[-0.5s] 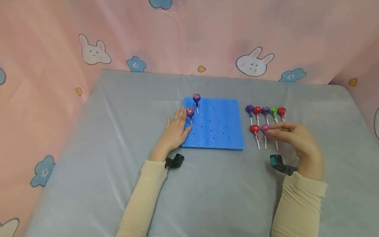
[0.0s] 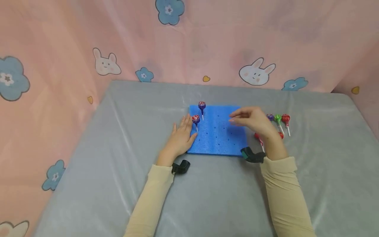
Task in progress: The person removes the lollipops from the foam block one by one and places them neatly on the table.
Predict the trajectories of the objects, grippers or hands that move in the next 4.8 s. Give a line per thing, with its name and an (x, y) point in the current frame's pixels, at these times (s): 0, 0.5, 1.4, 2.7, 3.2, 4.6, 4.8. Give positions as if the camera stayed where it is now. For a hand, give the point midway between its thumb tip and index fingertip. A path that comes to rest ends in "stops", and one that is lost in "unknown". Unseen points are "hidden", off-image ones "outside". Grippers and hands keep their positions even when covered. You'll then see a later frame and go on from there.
purple lollipop: (196, 122) (196, 122) (197, 123) (226, 115) (258, 111) (290, 133) (289, 134)
right hand: (236, 119) (206, 125) (203, 127) (229, 123) (258, 118) (294, 140) (293, 141)

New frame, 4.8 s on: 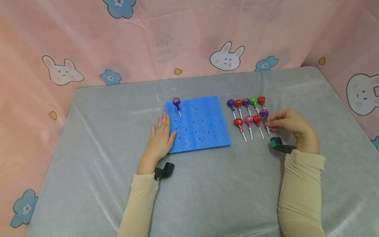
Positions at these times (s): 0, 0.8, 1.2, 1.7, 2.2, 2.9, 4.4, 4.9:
right hand: (269, 123) (267, 124) (268, 125) (270, 124) (269, 120) (230, 108) (184, 110) (184, 110)

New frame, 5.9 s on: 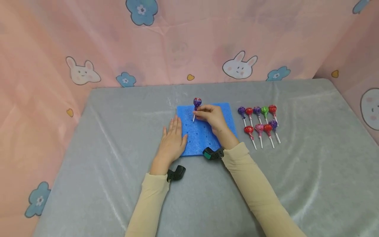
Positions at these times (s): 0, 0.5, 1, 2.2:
purple lollipop: (197, 105) (204, 104) (230, 96) (289, 123)
right hand: (201, 111) (208, 110) (231, 103) (290, 127)

